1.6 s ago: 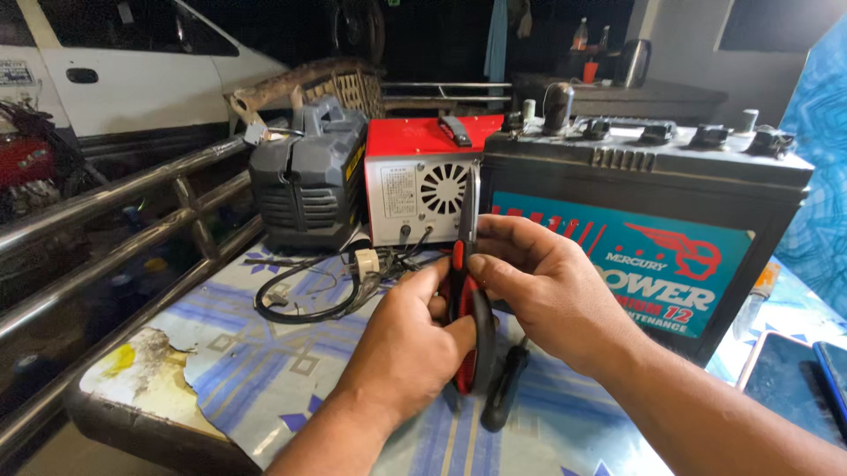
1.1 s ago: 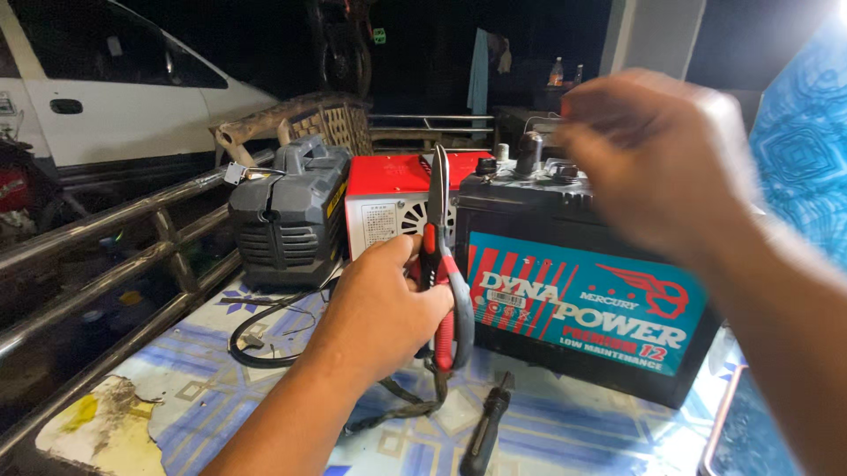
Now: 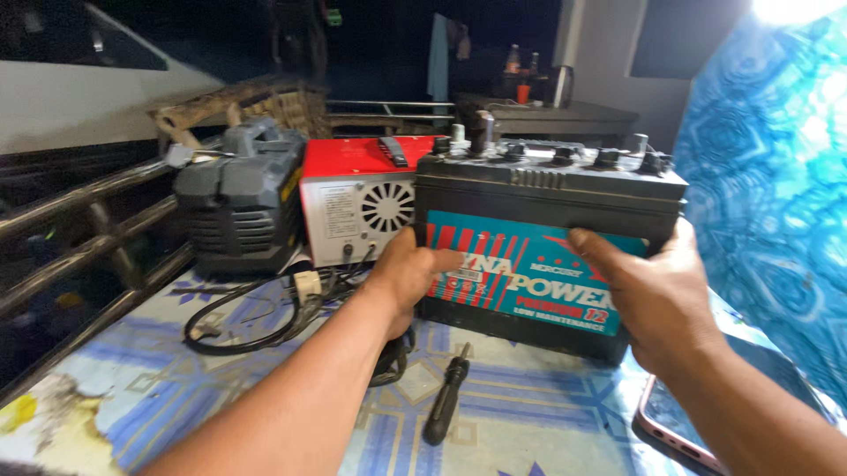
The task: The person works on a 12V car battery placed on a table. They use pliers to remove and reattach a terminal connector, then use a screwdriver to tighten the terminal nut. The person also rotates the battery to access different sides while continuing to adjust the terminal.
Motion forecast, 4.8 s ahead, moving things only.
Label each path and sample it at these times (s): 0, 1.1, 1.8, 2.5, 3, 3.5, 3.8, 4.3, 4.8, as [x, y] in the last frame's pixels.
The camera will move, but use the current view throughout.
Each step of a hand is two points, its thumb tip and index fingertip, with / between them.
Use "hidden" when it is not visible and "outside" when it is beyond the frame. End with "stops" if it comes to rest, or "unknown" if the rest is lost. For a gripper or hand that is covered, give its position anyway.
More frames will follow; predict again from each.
red and black scissors: [394, 354] hidden [373, 337] [372, 342] [318, 256] [360, 302] [359, 289] [333, 299] [354, 315]
black car battery with teal label: [543, 251] [542, 287] [551, 294] stops
left hand: [460, 257]/[467, 242] [436, 291]/[445, 281] [372, 385]/[347, 352] [352, 353]/[352, 324] [292, 244]/[321, 242] [307, 277]/[388, 279] [338, 317]/[382, 286] [240, 276]/[368, 289] [274, 295]/[406, 288]
right hand: [574, 239]/[595, 211] [629, 206]/[624, 207] [517, 244]/[544, 189] [463, 247]/[475, 220] [467, 232]/[478, 217] [424, 214]/[454, 192] [426, 196]/[452, 185] [421, 192]/[443, 182] [448, 178]/[451, 172]

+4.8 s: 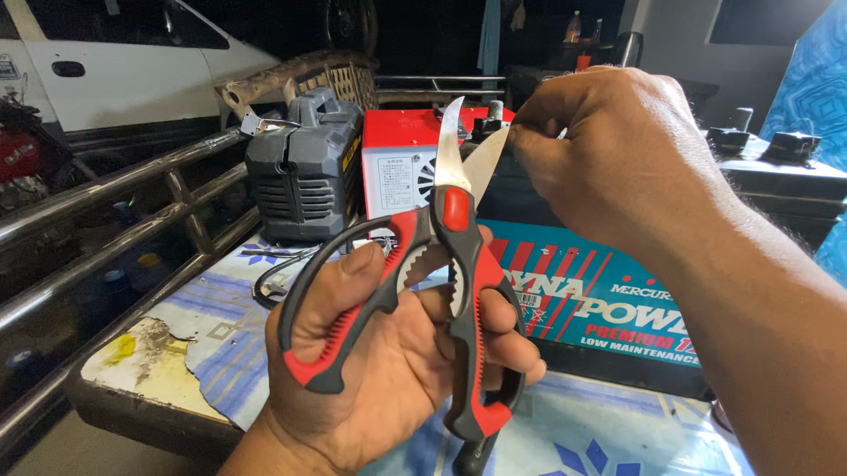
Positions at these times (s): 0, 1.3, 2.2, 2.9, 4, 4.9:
red and black scissors: [426, 271] [412, 214] [420, 220] [409, 220] [419, 342] [408, 346]
black-handled screwdriver: [476, 450] [476, 450] [476, 450] [476, 450] [476, 450] [438, 187]
left hand: [357, 244]/[480, 247] [363, 158]/[465, 208] [374, 180]/[471, 216] [428, 225]/[436, 235] [429, 348]/[396, 337] [426, 208]/[426, 230]
right hand: [521, 138]/[523, 132] [528, 119]/[525, 109] [528, 123]/[525, 110] [533, 185]/[552, 181] [576, 168]/[579, 150] [543, 190]/[552, 175]

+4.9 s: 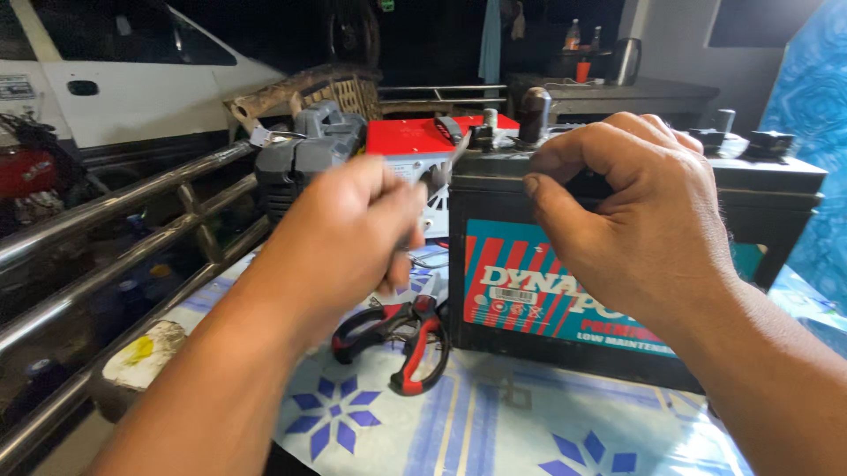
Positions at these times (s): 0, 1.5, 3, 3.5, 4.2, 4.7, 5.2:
black-handled screwdriver: [430, 182] [448, 147] [466, 98] [491, 109] [471, 132] [470, 112] [471, 121]
left hand: [426, 206]/[427, 227] [449, 169]/[454, 145] [492, 112]/[487, 122] [509, 134]/[479, 152] [463, 146]/[466, 135] [482, 115]/[475, 119] [475, 125]/[474, 135]
right hand: [536, 186]/[544, 172] [475, 135]/[480, 118] [545, 186]/[571, 142] [549, 223]/[624, 123] [544, 217]/[613, 127] [534, 156]/[540, 115] [507, 144]/[496, 112]

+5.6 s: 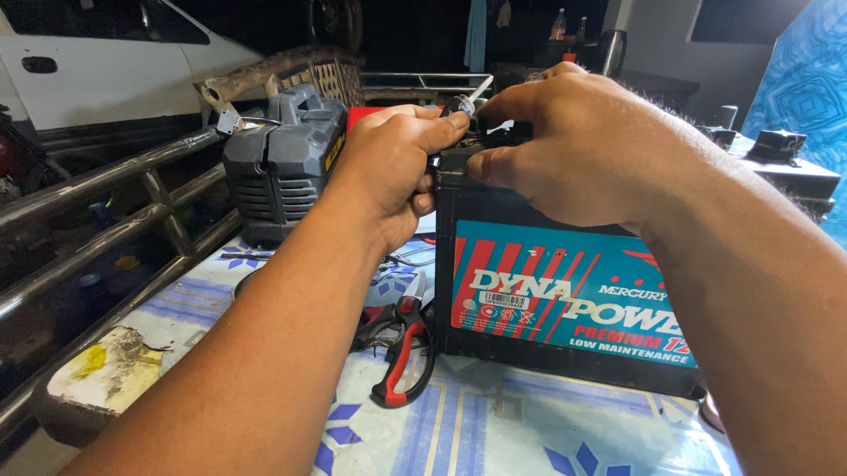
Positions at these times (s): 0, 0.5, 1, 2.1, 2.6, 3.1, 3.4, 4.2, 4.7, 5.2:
red and black scissors: [397, 341] [397, 341] [395, 370] [355, 333] [359, 248] [314, 260] hidden [301, 250] [304, 237] [316, 264]
black-handled screwdriver: [457, 111] [430, 119] [400, 309] [418, 373] stops
left hand: [461, 112]/[459, 128] [439, 115]/[440, 136] [416, 309]/[402, 299] [384, 311]/[377, 287] [379, 265]/[363, 215] [298, 204]/[366, 197] [275, 186]/[400, 205] [291, 133]/[414, 173] [295, 111]/[405, 150] [363, 253]/[396, 195]
right hand: [477, 172]/[495, 122] [468, 169]/[486, 119] [476, 259]/[484, 228] [388, 343]/[379, 317] [393, 280]/[388, 258] [514, 155]/[525, 132] [487, 138]/[492, 112] [522, 140]/[506, 117] [531, 137]/[509, 126] [545, 158]/[536, 130]

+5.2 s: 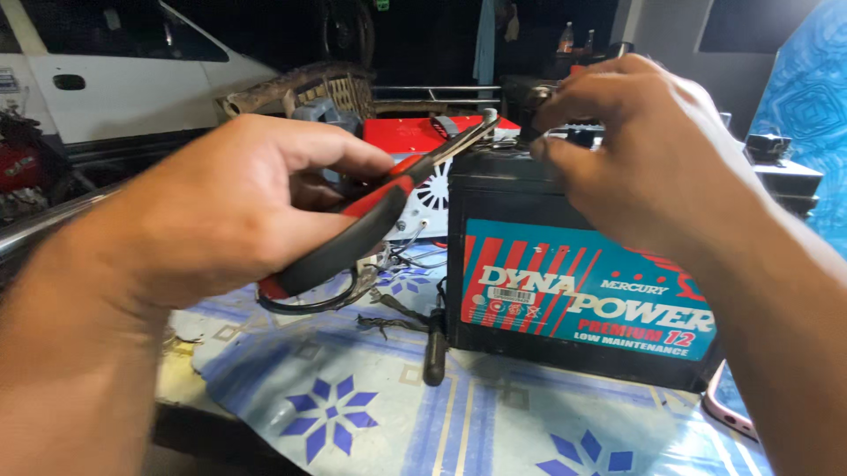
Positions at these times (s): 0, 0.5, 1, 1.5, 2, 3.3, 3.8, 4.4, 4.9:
red and black scissors: [377, 209] [404, 199] [449, 226] [427, 226] [396, 212] [414, 165] [397, 210] [422, 187] [434, 176]
left hand: [389, 234]/[416, 185] [396, 235]/[438, 178] [460, 247]/[471, 231] [438, 223]/[460, 212] [391, 215]/[418, 199] [376, 94]/[422, 127] [396, 200]/[429, 181] [439, 186]/[449, 171] [452, 171]/[463, 155]
right hand: [549, 151]/[541, 126] [585, 181]/[611, 146] [560, 215]/[589, 168] [547, 187]/[563, 162] [550, 167]/[564, 152] [547, 178]/[566, 161] [572, 164]/[594, 151] [680, 138]/[701, 127] [628, 126]/[653, 102]

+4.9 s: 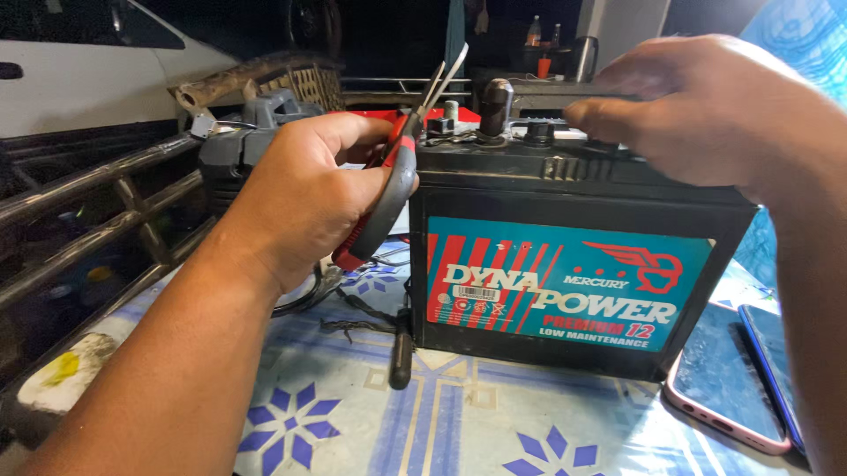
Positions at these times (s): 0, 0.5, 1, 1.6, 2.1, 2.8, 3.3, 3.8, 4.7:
red and black scissors: [394, 172] [462, 226] [429, 226] [443, 192] [449, 231] [378, 247] [385, 234] [386, 220] [403, 183]
left hand: [412, 166]/[425, 150] [464, 237]/[474, 217] [459, 202]/[465, 237] [410, 86]/[492, 154] [460, 181]/[496, 208] [389, 274]/[390, 222] [391, 255]/[390, 200] [325, 143]/[400, 172] [378, 121]/[443, 161]
right hand: [590, 122]/[614, 97] [674, 116]/[659, 122] [609, 127]/[606, 112] [574, 146]/[564, 128] [577, 145]/[576, 130] [480, 139]/[469, 119] [530, 135]/[521, 127] [536, 126]/[525, 102] [526, 127]/[525, 109]

